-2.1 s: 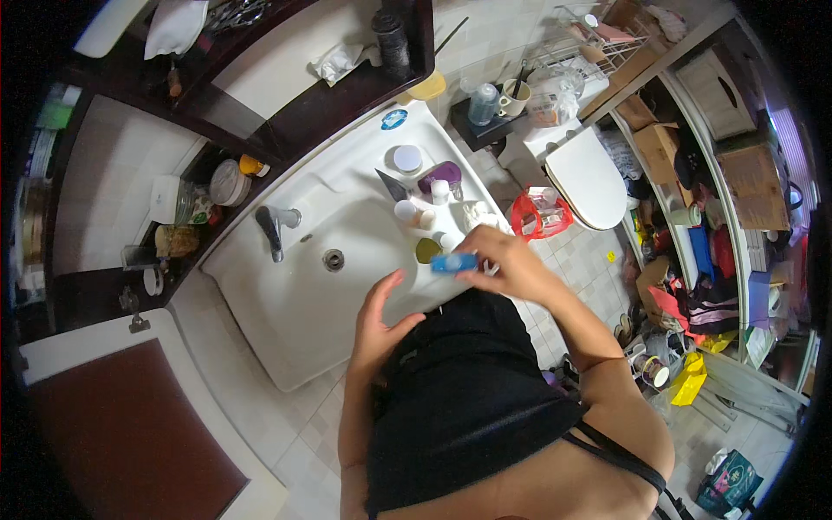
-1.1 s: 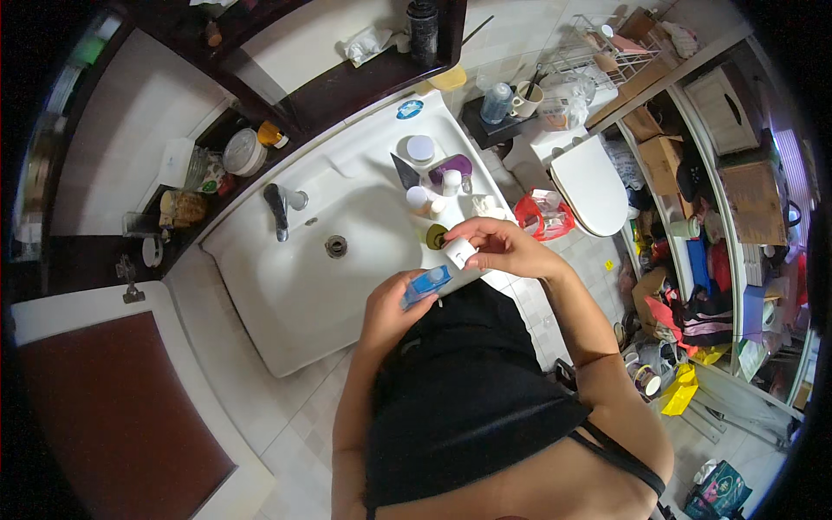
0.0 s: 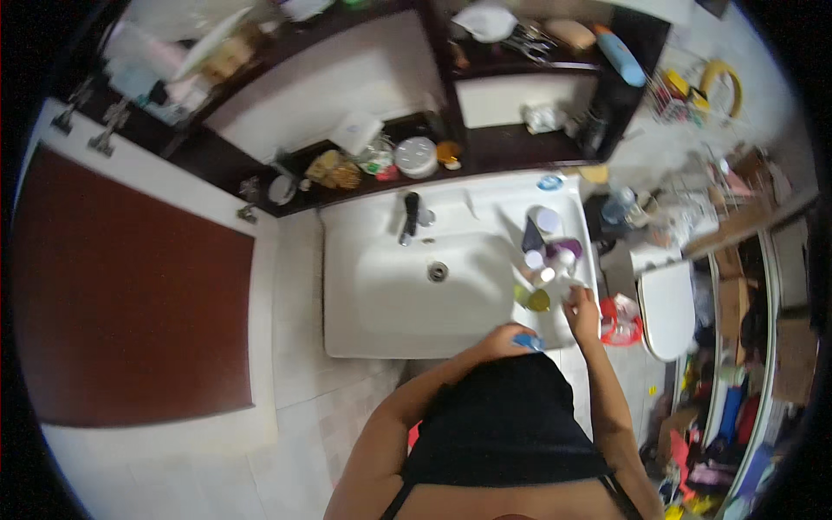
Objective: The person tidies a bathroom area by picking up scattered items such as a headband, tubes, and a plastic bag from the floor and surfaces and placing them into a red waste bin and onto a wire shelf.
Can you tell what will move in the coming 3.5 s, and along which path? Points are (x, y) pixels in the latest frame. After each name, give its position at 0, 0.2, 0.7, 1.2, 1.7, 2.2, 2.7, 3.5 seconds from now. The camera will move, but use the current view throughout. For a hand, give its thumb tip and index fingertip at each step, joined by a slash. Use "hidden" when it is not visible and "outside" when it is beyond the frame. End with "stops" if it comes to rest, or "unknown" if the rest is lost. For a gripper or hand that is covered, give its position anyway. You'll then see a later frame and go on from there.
small blue bottle: (529, 342) (540, 334) (555, 317) stops
small jar with white lid: (573, 291) (578, 300) (587, 307) (575, 284) (536, 309) (524, 309) (514, 318) (391, 259)
small pale pink box: hidden (190, 93) (190, 93) (190, 93) (190, 93) (183, 99) (175, 106) (410, 240)
white electric toothbrush: (212, 42) (212, 42) (212, 42) (212, 42) (218, 40) (230, 24) stops
left hand: (530, 351)/(535, 334) (542, 342)/(549, 327) (554, 332)/(549, 311) (431, 268)/(437, 255) (248, 52)/(208, 44) (229, 60)/(188, 63) (195, 103)/(160, 115) (425, 262)/(395, 236)
right hand: (568, 304)/(573, 288) (579, 311)/(585, 294) (590, 316)/(595, 298) (582, 293)/(592, 272) (542, 313)/(553, 293) (535, 312)/(542, 293) (525, 318)/(531, 299) (427, 263)/(423, 241)

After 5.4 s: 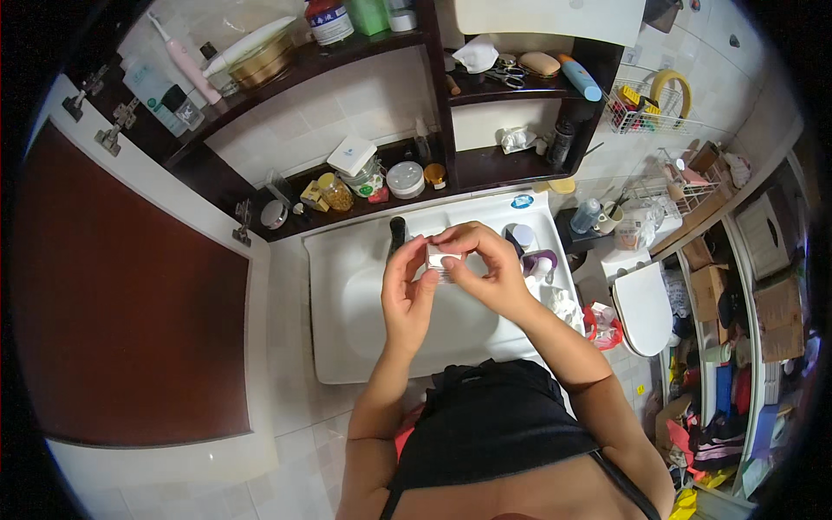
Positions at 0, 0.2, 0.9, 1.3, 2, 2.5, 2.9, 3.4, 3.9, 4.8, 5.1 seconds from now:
small pale pink box: (443, 259) (436, 261) (212, 128) (213, 98) stops
light blue tube with orange cap: (580, 78) (580, 78) (580, 78) (580, 78) (577, 73) (593, 69) (515, 193) (501, 259) (519, 296) (588, 352) (589, 348)
left hand: (435, 271)/(417, 240) (429, 269)/(425, 244) (211, 139)/(198, 136) (224, 121)/(209, 121) (418, 323)/(419, 314) (434, 324)/(435, 317) (447, 298)/(432, 271) (487, 282)/(474, 252) (490, 302)/(499, 280) (459, 299)/(439, 277) (455, 306)/(433, 287)
right hand: (448, 264)/(446, 249) (442, 268)/(443, 254) (458, 296)/(461, 267) (487, 283)/(489, 260) (582, 96)/(585, 74) (597, 87)/(605, 70) (554, 182)/(540, 185) (531, 228)/(522, 240) (542, 285)/(534, 293) (588, 359)/(590, 364) (590, 346)/(591, 353)

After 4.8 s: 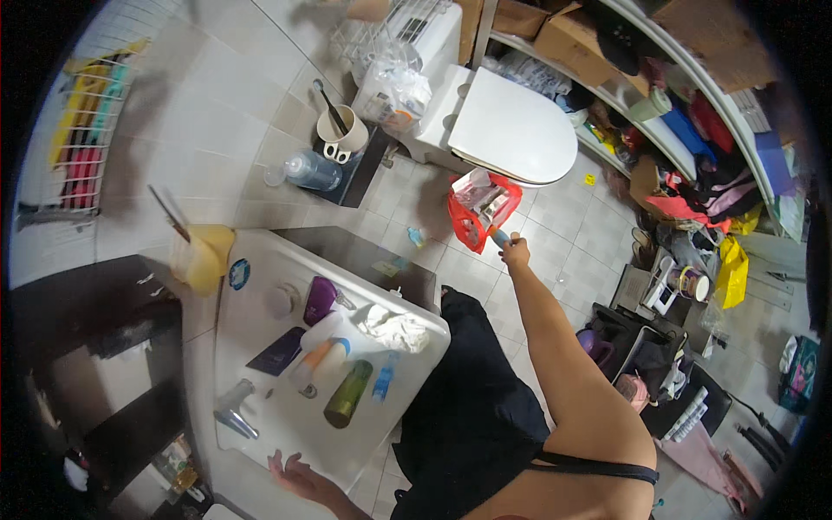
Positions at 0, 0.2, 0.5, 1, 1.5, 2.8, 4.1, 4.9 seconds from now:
crumpled white wrapper: (133, 339) (133, 339) (133, 339) (133, 339) (139, 335) (253, 479) (303, 499) (304, 485)
left hand: (295, 463)/(270, 457) (303, 459)/(278, 457) (302, 474)/(279, 470) (303, 502)/(280, 503) (299, 518)/(283, 517) (273, 481)/(263, 463) (305, 492)/(300, 479) (304, 477)/(300, 463)
right hand: (505, 242)/(512, 241) (494, 226)/(503, 225) (500, 249)/(499, 250) (345, 255)/(342, 249) (166, 345)/(151, 340) (265, 467)/(247, 466) (146, 323)/(126, 306) (164, 317)/(160, 310)

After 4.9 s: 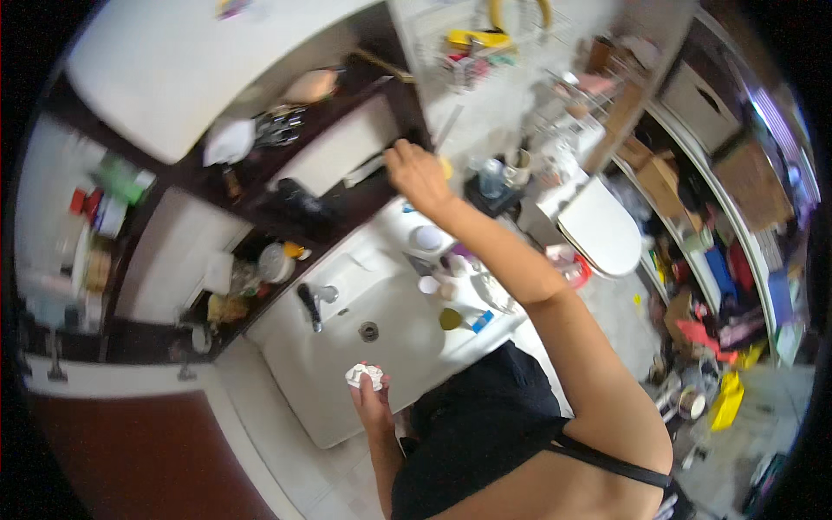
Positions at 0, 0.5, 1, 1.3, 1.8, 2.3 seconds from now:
crumpled white wrapper: (365, 377) (378, 358) (396, 354) (387, 366) (370, 371) (352, 381)
small white cap-like item: hidden (566, 297) (585, 291) hidden hidden hidden
left hand: (362, 376)/(362, 365) (378, 353)/(376, 344) (400, 347)/(395, 340) (388, 359)/(384, 351) (368, 370)/(366, 358) (346, 381)/(347, 369)
right hand: (394, 171)/(395, 165) (566, 289)/(561, 287) (585, 288)/(588, 288) (569, 296)/(560, 301) (526, 214)/(518, 218) (228, 147)/(249, 115)

